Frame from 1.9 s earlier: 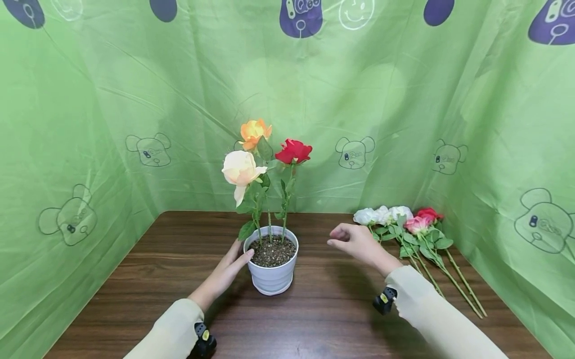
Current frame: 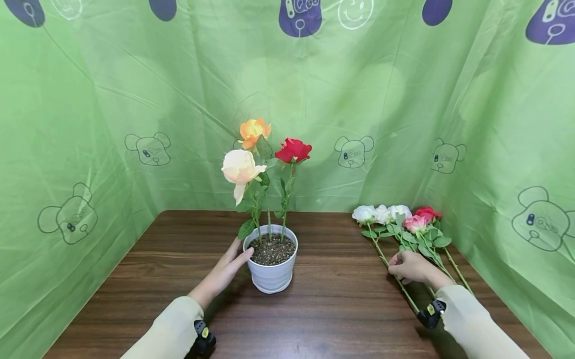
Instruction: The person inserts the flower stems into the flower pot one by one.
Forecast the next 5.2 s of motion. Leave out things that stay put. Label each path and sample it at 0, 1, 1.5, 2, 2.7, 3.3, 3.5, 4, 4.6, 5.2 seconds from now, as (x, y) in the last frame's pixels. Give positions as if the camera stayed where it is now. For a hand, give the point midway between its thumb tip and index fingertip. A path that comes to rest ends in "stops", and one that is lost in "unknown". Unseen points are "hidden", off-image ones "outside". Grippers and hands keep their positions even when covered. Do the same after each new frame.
white rose: (363, 213) (367, 179) (369, 153) (363, 135) (343, 106) (312, 91) (305, 95) (297, 110) (279, 120) (277, 135)
right hand: (391, 272) (382, 249) (371, 233) (355, 220) (324, 203) (287, 197) (280, 199) (274, 205) (268, 212) (265, 222)

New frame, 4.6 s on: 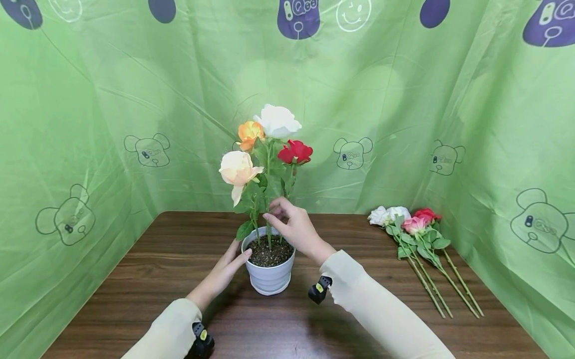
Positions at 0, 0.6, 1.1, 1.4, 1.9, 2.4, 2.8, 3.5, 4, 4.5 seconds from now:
white rose: (278, 122) (276, 136) (260, 136) (273, 136) (274, 135) (282, 135) stops
right hand: (266, 214) (263, 223) (263, 223) (265, 224) (264, 223) (265, 220) (269, 222) (298, 226) (329, 234) (367, 242)

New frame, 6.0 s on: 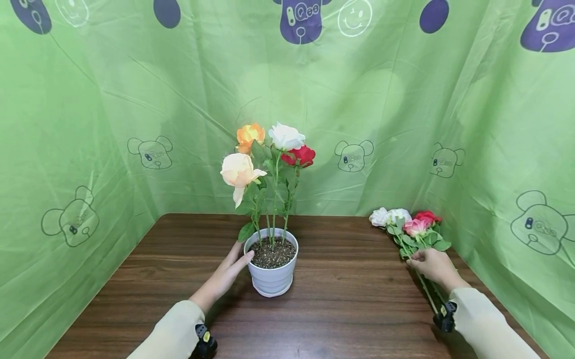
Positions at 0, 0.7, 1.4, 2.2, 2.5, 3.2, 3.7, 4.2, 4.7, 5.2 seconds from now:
pale pink rose: (379, 217) (377, 186) (368, 154) (330, 119) (315, 103) (267, 107) (274, 134) (272, 136) stops
right hand: (412, 264) (405, 244) (383, 226) (336, 209) (318, 202) (273, 207) (258, 216) (255, 220) (255, 224) (254, 228)

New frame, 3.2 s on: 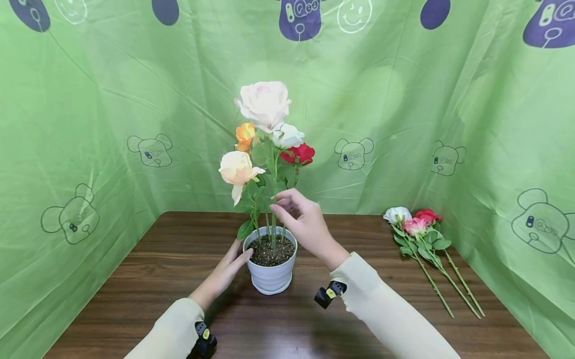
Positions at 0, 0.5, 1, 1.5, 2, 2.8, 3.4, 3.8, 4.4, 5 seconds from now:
pale pink rose: (264, 105) (272, 132) (270, 134) (271, 137) (270, 139) (253, 136) (254, 157) (253, 158) (251, 147) (262, 148)
right hand: (271, 205) (256, 215) (254, 218) (254, 222) (253, 226) (256, 230) (256, 235) (252, 238) stops

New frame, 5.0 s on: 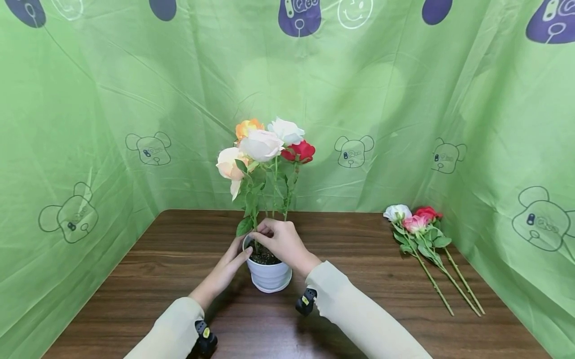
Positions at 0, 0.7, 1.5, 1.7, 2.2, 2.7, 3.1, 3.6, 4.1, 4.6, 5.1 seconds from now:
white rose: (397, 213) (397, 213) (397, 213) (397, 213) (397, 213) (397, 213) (397, 213) (397, 213) (397, 213) (396, 212) (390, 201)
right hand: (250, 236) (256, 235) (297, 236) (312, 240) (347, 251) (387, 256) (414, 261) (423, 265) (421, 266) (418, 264) (409, 258)

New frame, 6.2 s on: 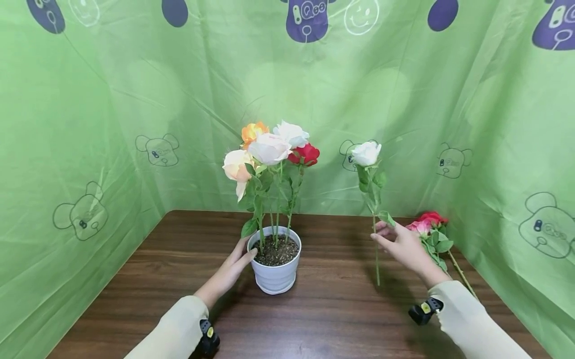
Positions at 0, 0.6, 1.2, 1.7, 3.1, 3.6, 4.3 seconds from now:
white rose: (366, 154) (350, 121) (346, 100) (320, 118) (292, 130) (303, 137) (301, 137)
right hand: (374, 234) (338, 217) (309, 203) (297, 211) (285, 223) (286, 226) (288, 227)

